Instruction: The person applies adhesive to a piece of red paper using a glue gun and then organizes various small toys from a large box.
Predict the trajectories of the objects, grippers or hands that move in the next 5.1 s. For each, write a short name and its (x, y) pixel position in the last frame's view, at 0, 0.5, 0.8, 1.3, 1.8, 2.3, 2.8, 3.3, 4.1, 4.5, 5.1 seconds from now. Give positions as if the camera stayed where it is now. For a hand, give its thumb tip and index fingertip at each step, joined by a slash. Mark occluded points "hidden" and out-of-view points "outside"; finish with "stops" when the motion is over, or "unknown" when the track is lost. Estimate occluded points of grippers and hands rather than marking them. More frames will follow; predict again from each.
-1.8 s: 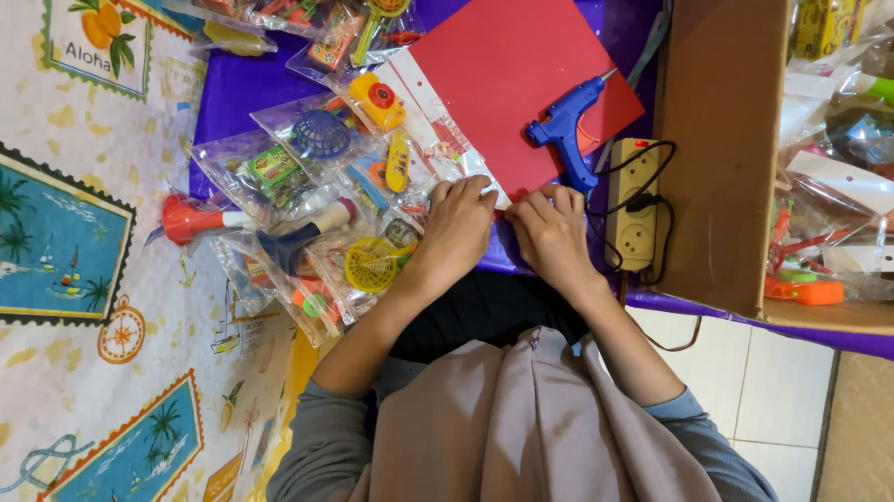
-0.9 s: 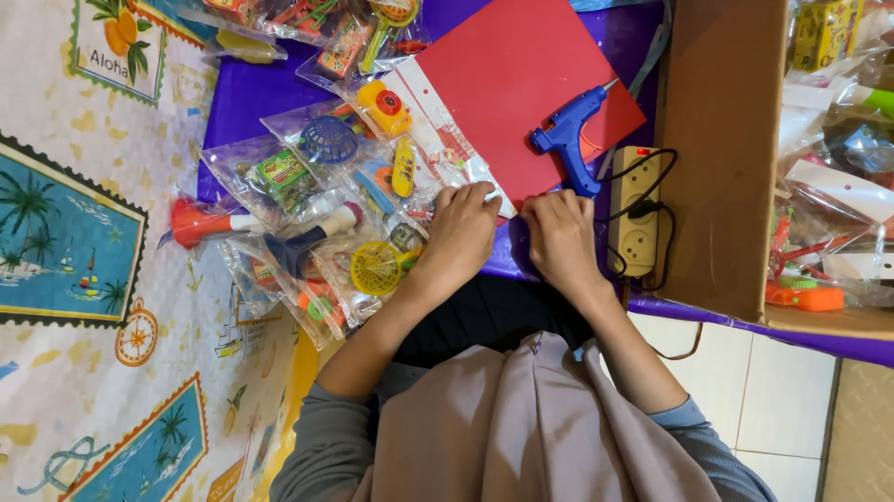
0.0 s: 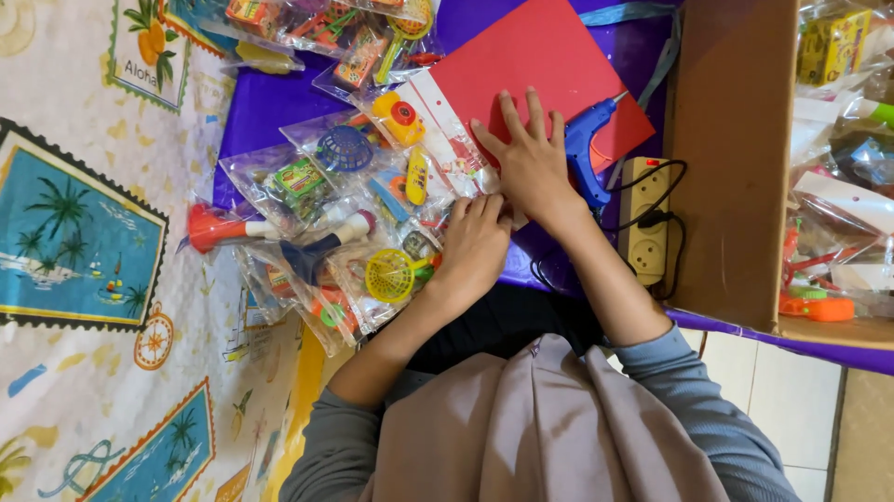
left hand: (498, 232)/(507, 220) (494, 232)/(506, 215) (496, 230)/(506, 215) (496, 231)/(506, 212) (500, 230)/(505, 218) (503, 227)/(508, 211) (505, 228)/(507, 218) (507, 227)/(503, 227) (521, 232)/(511, 210) (549, 232)/(553, 191) (574, 258)/(572, 257)
right hand: (497, 163)/(475, 121) (489, 157)/(464, 104) (477, 165)/(470, 128) (456, 112)/(455, 111) (452, 109)/(461, 113) (502, 135)/(501, 136) (515, 152)/(497, 120) (504, 176)/(491, 155) (515, 152)/(515, 149) (550, 224)/(546, 223) (623, 237)/(607, 228)

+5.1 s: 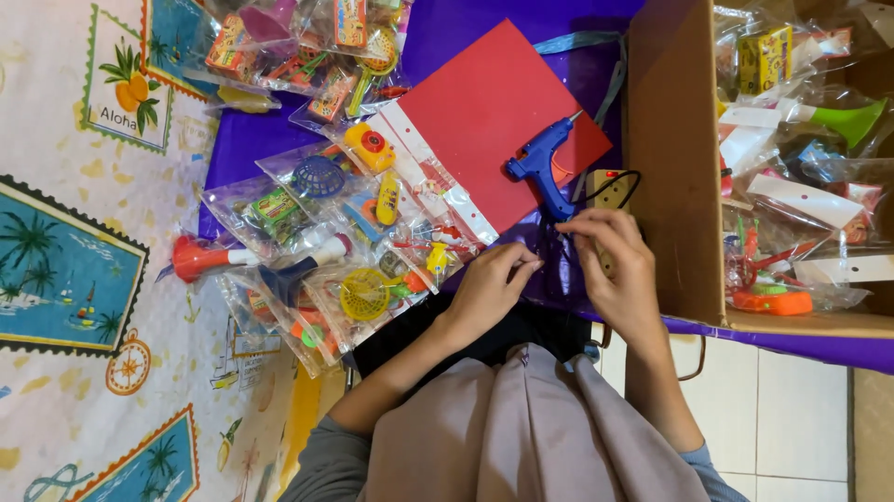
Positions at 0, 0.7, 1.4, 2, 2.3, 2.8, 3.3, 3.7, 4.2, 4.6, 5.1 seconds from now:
blue glue gun: (539, 156) (539, 156) (540, 156) (536, 154) (550, 191) (545, 203) (555, 235) (544, 263) (533, 267) (517, 286) (570, 261)
left hand: (539, 265)/(538, 263) (517, 286)/(529, 274) (523, 274)/(515, 273) (478, 242)/(478, 231) (455, 225)/(447, 211) (500, 288)/(498, 282) (474, 263)/(472, 236) (474, 237)/(469, 237) (477, 235)/(473, 234) (476, 242)/(477, 237) (488, 264)/(493, 245)
right hand: (576, 239)/(559, 231) (578, 230)/(566, 223) (543, 196)/(556, 170) (539, 198)/(555, 162) (546, 226)/(550, 190) (540, 231)/(536, 223) (546, 263)/(548, 246) (547, 289)/(553, 266) (531, 290)/(537, 263) (524, 300)/(527, 278) (559, 279)/(567, 266)

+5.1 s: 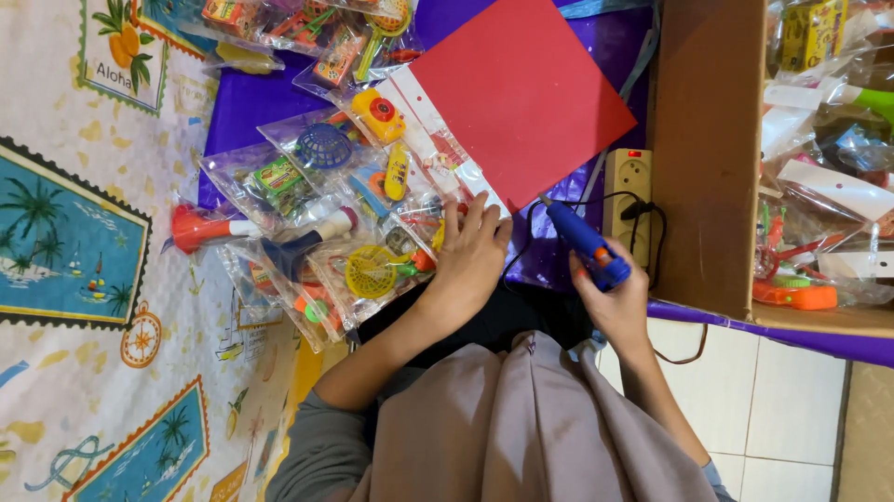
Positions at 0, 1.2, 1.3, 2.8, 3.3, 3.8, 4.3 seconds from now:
blue glue gun: (587, 244) (618, 212) (614, 211) (564, 172) stops
left hand: (500, 243)/(506, 224) (505, 253)/(503, 223) (504, 254)/(501, 217) (496, 214)/(494, 199) (478, 215)/(486, 185) (514, 264)/(514, 244) (516, 295)/(509, 269)
right hand: (573, 262)/(582, 248) (569, 271)/(565, 232) (564, 267)/(570, 235) (507, 256)/(493, 219) (508, 251)/(500, 218) (529, 246)/(540, 252) (509, 234)/(515, 223)

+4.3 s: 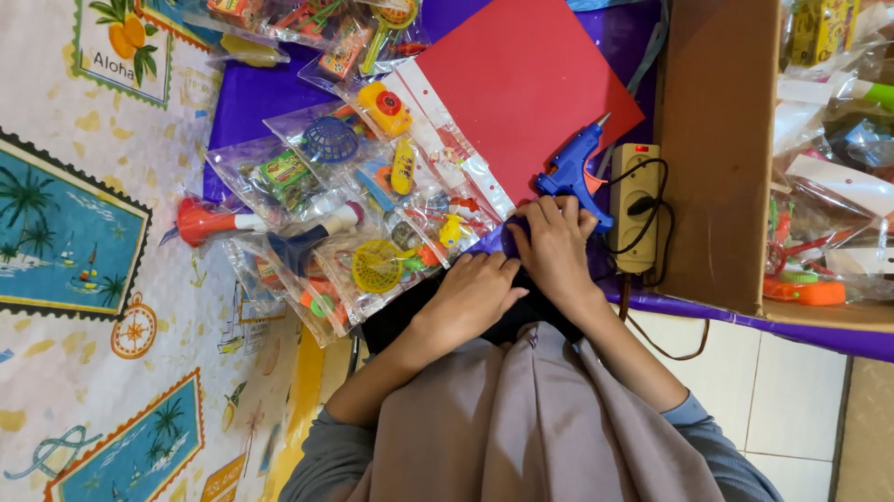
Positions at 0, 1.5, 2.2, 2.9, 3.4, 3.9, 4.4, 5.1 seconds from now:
bagged green toy box: hidden hidden (722, 40) (722, 40) (717, 46) (826, 13) (666, 170) (618, 226)
left hand: (522, 292)/(514, 265) (577, 267)/(589, 239) (722, 257)/(818, 209) (761, 236)/(777, 205) (738, 254)/(792, 209) (722, 279)/(767, 167) (642, 285)/(593, 191) (575, 284)/(579, 250)
right hand: (514, 229)/(521, 219) (633, 280)/(628, 276) outside (767, 191)/(769, 151) (688, 111)/(681, 95) (801, 70)/(799, 64) (677, 231)/(664, 224) (609, 271)/(663, 161)

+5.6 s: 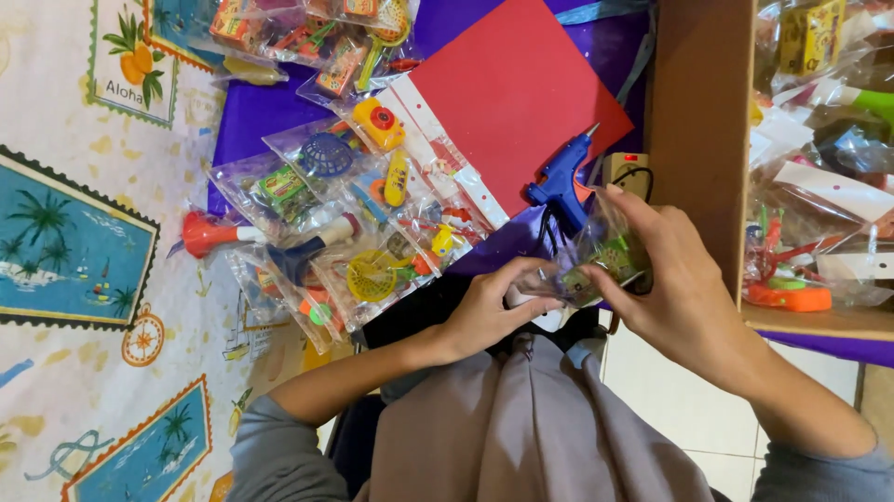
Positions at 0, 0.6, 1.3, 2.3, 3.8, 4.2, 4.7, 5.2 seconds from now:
bagged green toy box: (603, 258) outside outside stops
bagged orange toy camera: (789, 296) (789, 296) (789, 296) (841, 191) outside stops
bagged red toy basket: (761, 262) (761, 262) (761, 262) (761, 262) (797, 226) (801, 233) hidden hidden
left hand: (555, 307)/(554, 269) (617, 268)/(637, 259) (727, 296)/(753, 235) (700, 295)/(759, 239) (689, 281)/(749, 254) (686, 278)/(744, 259) (691, 278)/(739, 265) (688, 279)/(733, 263)
right hand: (588, 270)/(612, 192) outside outside (891, 191)/(854, 179) (856, 241)/(805, 242) (831, 152)/(833, 97) (729, 236)/(730, 234) (749, 99)/(725, 66)

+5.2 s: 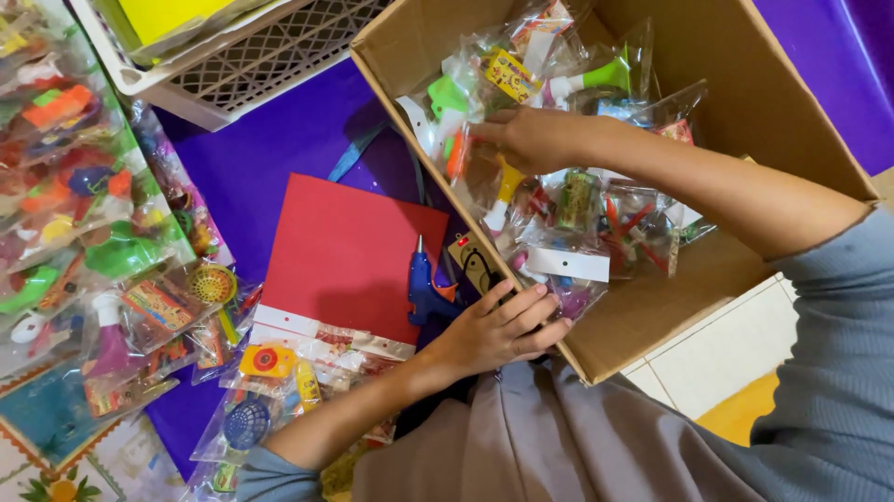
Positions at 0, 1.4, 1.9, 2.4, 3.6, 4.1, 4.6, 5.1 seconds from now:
bagged small blue toy: (566, 272) (566, 272) (566, 272) (563, 274) (426, 474) (460, 480) outside (577, 430)
bagged yellow toy box: (511, 75) (561, 60) (551, 95) stops
left hand: (555, 342)/(573, 319) (549, 320)/(565, 321) (542, 335)/(576, 319) (541, 331)/(579, 317) (484, 404)/(493, 358) (464, 388)/(490, 378) (451, 411)/(470, 384) (564, 413)/(552, 393)
right hand: (504, 155)/(469, 137) (468, 148)/(499, 100) (558, 258)/(529, 261) (582, 293)/(526, 255) (464, 380)/(470, 366) (525, 404)/(481, 423) (516, 428)/(463, 440) (638, 333)/(591, 337)

